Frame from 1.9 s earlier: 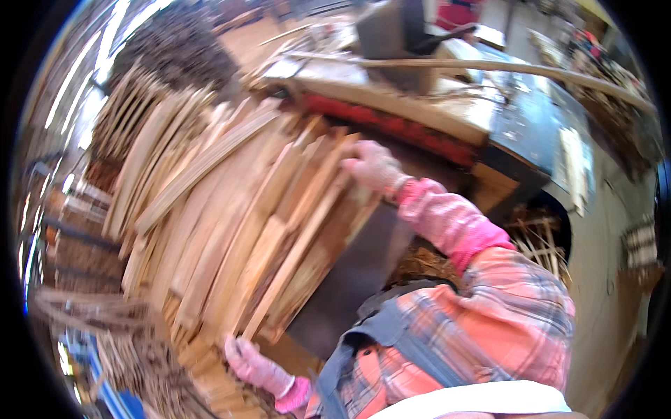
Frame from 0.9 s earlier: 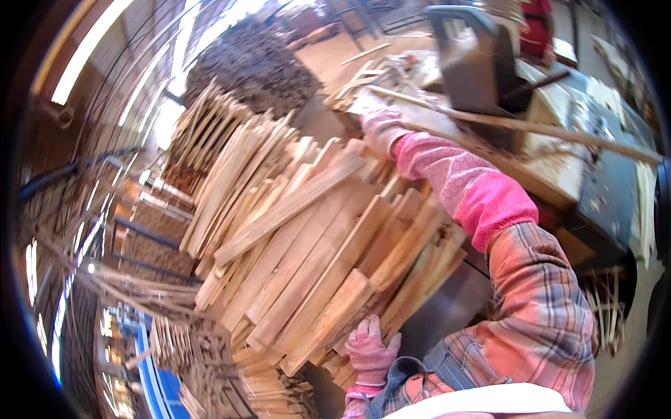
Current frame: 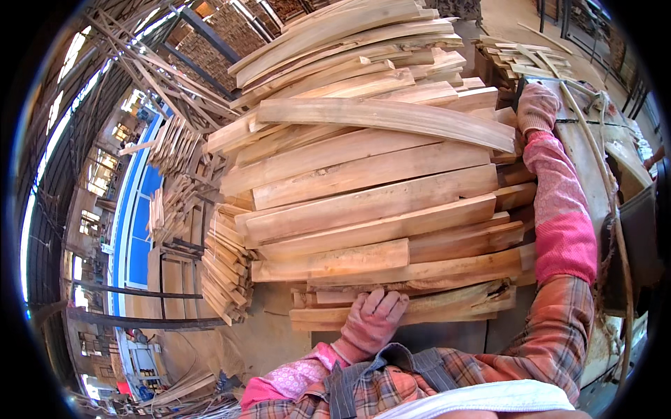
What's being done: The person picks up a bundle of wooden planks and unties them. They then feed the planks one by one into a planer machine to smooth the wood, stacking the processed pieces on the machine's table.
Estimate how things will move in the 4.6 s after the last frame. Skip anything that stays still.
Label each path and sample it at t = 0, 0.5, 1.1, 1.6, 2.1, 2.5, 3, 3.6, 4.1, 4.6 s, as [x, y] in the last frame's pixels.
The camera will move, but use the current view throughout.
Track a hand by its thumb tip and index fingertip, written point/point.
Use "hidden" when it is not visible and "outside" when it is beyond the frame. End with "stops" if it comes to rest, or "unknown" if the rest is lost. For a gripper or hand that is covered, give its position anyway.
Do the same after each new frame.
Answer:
wooden plank with dark knots: [419, 307] [429, 301] [447, 328] [417, 332] [476, 320] [490, 322] [499, 332] [499, 332] hidden hidden
pale yellow wooden plank: hidden hidden [419, 302] [419, 302] [419, 302] [419, 302] [412, 303] [430, 329] [484, 312] [492, 319]
left hand: [398, 320]/[404, 298] [396, 323]/[405, 294] [378, 342]/[394, 314] [344, 347]/[353, 321] [428, 354]/[442, 324] [455, 355]/[466, 327] [315, 301]/[305, 287] [347, 353]/[340, 333] [389, 349]/[389, 325] [310, 297]/[308, 288]
right hand: [529, 89]/[531, 92] [530, 211]/[533, 191] [430, 359]/[443, 344] [429, 328]/[447, 314] [511, 299]/[519, 288] [524, 288]/[537, 270] [522, 280]/[540, 264] [481, 315]/[494, 298] [526, 298]/[543, 282] [514, 266]/[524, 256]

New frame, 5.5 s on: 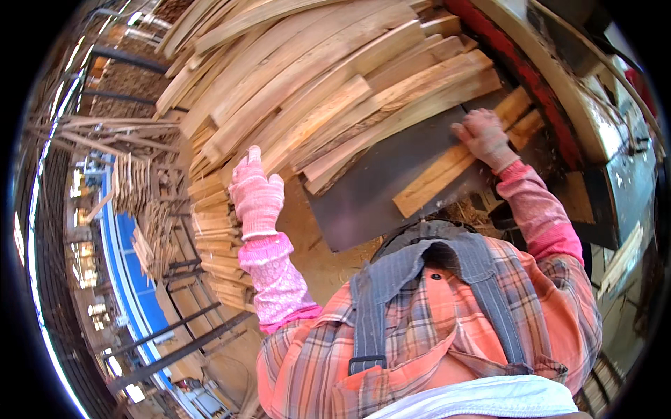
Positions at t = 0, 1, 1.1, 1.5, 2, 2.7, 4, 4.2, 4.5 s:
yellowish wooden plank: [456, 159] [463, 142] [470, 148] [470, 148] hidden hidden hidden hidden hidden
wide light wooden plank: [315, 124] [382, 93] [400, 107] [367, 95] [373, 111] [393, 151] [431, 147] [433, 161] [451, 147]
pinkish wooden plank: [398, 120] [398, 120] [428, 129] [411, 140] [426, 144] [488, 140] [492, 144] [520, 129] [520, 129]
left hand: [272, 176]/[252, 149] [331, 164]/[331, 151] [349, 171]/[349, 158] [329, 169]/[327, 158] [331, 180]/[332, 168] [343, 201]/[344, 190] [384, 181]/[383, 174] [382, 176]/[383, 156] [294, 174]/[283, 138]
right hand: [454, 128]/[468, 131] [479, 107]/[485, 103] [481, 122]/[486, 110] [408, 159]/[401, 146] [420, 129]/[431, 127] [504, 86]/[509, 82] [491, 101]/[496, 95] [430, 138]/[437, 132] [448, 123]/[458, 121]

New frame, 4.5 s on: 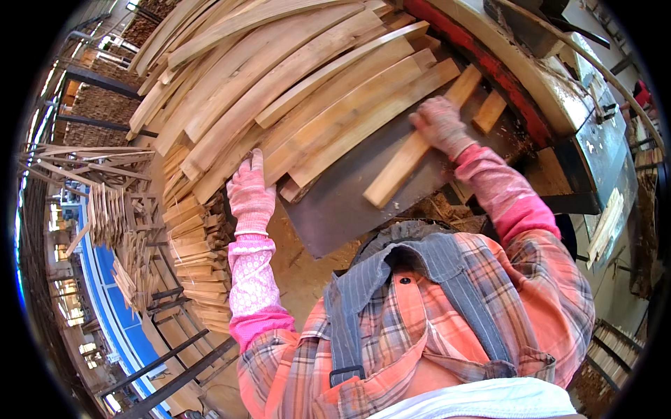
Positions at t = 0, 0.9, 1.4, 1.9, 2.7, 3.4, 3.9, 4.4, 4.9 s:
wide light wooden plank: [419, 141] [500, 111] [500, 111] [500, 111] hidden hidden hidden hidden hidden
tan wooden plank: [372, 120] [400, 161] [446, 150] [483, 127] [483, 127] hidden hidden hidden hidden
tan wooden plank: [346, 110] [346, 110] [384, 107] [402, 146] [476, 120] [476, 120] [476, 120] hidden hidden
light wooden plank: hidden hidden [355, 103] [355, 103] [392, 148] [448, 152] [448, 152] hidden hidden
golden wooden plank: hidden [332, 100] [332, 100] [332, 100] [332, 100] [331, 110] [391, 150] [421, 163] [421, 163]
pale-edged wooden plank: [341, 68] [341, 68] [341, 68] [341, 68] [341, 68] [341, 68] [341, 68] [341, 68] [347, 119]
left hand: [267, 186]/[253, 150] [354, 184]/[342, 160] [320, 158]/[314, 145] [308, 167]/[294, 135] [342, 180]/[333, 170] [259, 173]/[242, 168] [269, 192]/[299, 166] outside/[315, 404] [239, 205]/[238, 193]
right hand: [414, 119]/[423, 117] [395, 137]/[400, 130] [444, 112]/[453, 108] [403, 125]/[408, 119] [386, 125]/[391, 120] [404, 43]/[412, 32] [398, 132]/[402, 126] [384, 85]/[374, 74] [385, 99]/[373, 88]

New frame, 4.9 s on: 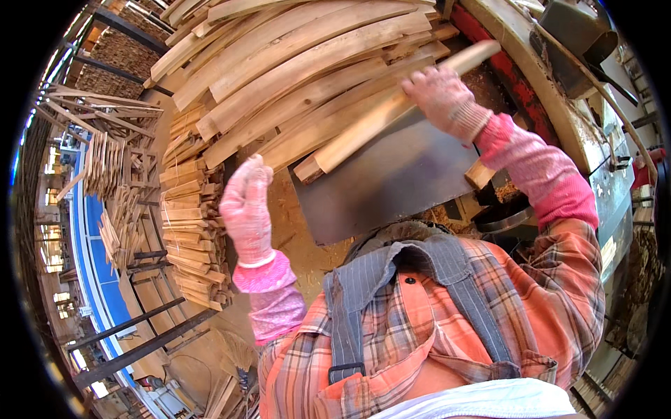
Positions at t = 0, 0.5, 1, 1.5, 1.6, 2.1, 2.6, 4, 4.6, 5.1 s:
pale-edged wooden plank: [393, 110] [417, 134] [458, 152] [519, 145] [519, 145] [519, 145] [519, 145] hidden hidden hidden
yellowish wooden plank: [341, 117] [341, 117] [359, 120] [470, 141] [472, 148] [436, 148] [471, 123] [527, 122] [527, 122] hidden
light wooden plank: hidden hidden hidden [357, 104] [357, 104] [336, 127] [344, 127] [366, 64] [380, 80] [407, 132]
long brownish wooden plank: hidden [406, 103] [406, 103] [406, 103] [406, 103] [406, 103] [406, 103] [408, 112] [436, 135] [472, 118]
left hand: [257, 172]/[258, 160] [348, 181]/[338, 169] [276, 177]/[265, 142] [329, 204]/[322, 176] [343, 206]/[339, 177] [342, 182]/[323, 149] [431, 189]/[434, 162] [314, 144]/[289, 121] [329, 152]/[304, 124] [362, 190]/[343, 162]
right hand: [422, 101]/[412, 88] [413, 128]/[411, 118] [457, 129]/[464, 127] [389, 127]/[391, 117] [389, 136]/[392, 132] [438, 123]/[447, 127] [458, 112]/[466, 118] [360, 147]/[367, 139] [414, 127]/[425, 130] [421, 120]/[429, 122]

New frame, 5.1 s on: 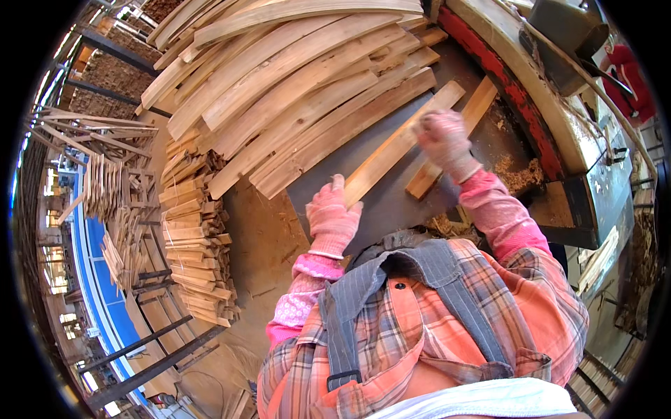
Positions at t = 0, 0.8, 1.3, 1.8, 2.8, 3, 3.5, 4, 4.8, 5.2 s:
light wooden plank: [398, 145] [459, 139] [490, 128] hidden hidden hidden hidden hidden hidden hidden
knotted brown wooden plank: [346, 131] [384, 131] [384, 150] [457, 146] hidden hidden hidden hidden hidden hidden
tan wooden plank: [330, 117] [330, 117] [330, 117] [369, 129] [461, 153] [462, 159] [462, 159] hidden hidden hidden
knotted light wooden plank: [288, 128] [288, 128] [288, 128] [288, 128] [309, 126] [339, 139] [424, 147] [454, 157] hidden hidden
long pale wooden plank: [304, 8] [304, 8] [304, 8] [304, 8] [304, 8] [304, 8] [305, 9] [368, 35] [441, 154] [486, 121]
light wooden plank: hidden hidden hidden hidden hidden hidden [273, 39] [276, 41] [282, 45] [407, 108]
left hand: [359, 205]/[337, 179] [332, 194]/[318, 167] [310, 165]/[298, 148] [331, 188]/[312, 160] [251, 192]/[241, 179] [283, 198]/[280, 191] [262, 51]/[259, 27] [300, 78]/[290, 52] [275, 108]/[250, 81] [365, 161]/[349, 134]
right hand: [412, 130]/[420, 132] [458, 102]/[464, 100] [378, 135]/[387, 131] [464, 107]/[467, 102] [466, 106]/[474, 105] [440, 110]/[444, 107] [427, 117]/[436, 117] [462, 105]/[466, 103] [462, 113]/[466, 110] [422, 117]/[419, 97]

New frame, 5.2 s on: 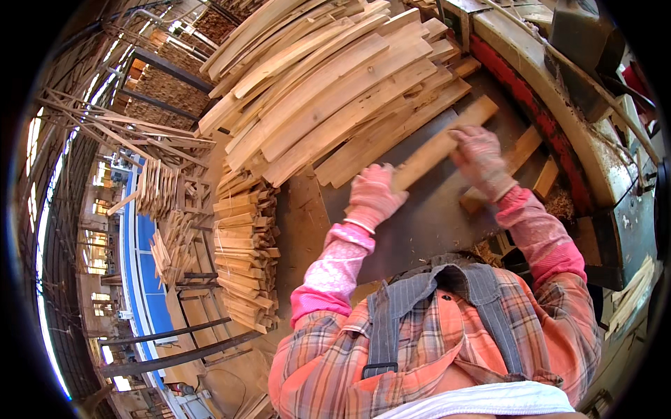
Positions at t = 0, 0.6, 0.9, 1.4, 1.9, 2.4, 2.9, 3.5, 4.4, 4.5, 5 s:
light wooden plank: [440, 145] [475, 183] [485, 185] [523, 164] hidden hidden hidden hidden hidden hidden hidden
pinkish wooden plank: [309, 94] [328, 80] [393, 132] [442, 175] [486, 181] [518, 153] hidden hidden hidden hidden hidden
wide knotted wooden plank: [351, 117] [351, 117] [351, 117] [351, 117] [358, 108] [424, 166] [475, 191] [542, 166] [542, 166] [542, 166] hidden
tan wooden plank: hidden hidden hidden hidden hidden [372, 153] [389, 147] [465, 184] [520, 162] stops
pale wooden plank: hidden hidden hidden hidden hidden [338, 94] [338, 94] [353, 77] [444, 154] [442, 169] [475, 190]
left hand: [402, 194]/[388, 168] [293, 135]/[272, 119] [365, 165]/[378, 173] [349, 132]/[323, 115] [331, 172]/[308, 151] [394, 211]/[397, 210] [337, 197]/[323, 167] [318, 131]/[301, 104] [400, 202]/[386, 178] [402, 184]/[390, 158] [306, 105]/[296, 100]
right hand: [455, 153]/[452, 133] [500, 147]/[504, 137] [493, 147]/[496, 132] [442, 166]/[449, 158] [503, 141]/[506, 134] [461, 167]/[459, 152] [485, 156]/[491, 148] [482, 156]/[485, 144] [457, 164]/[459, 143] [432, 166]/[434, 149] [494, 155]/[498, 152]

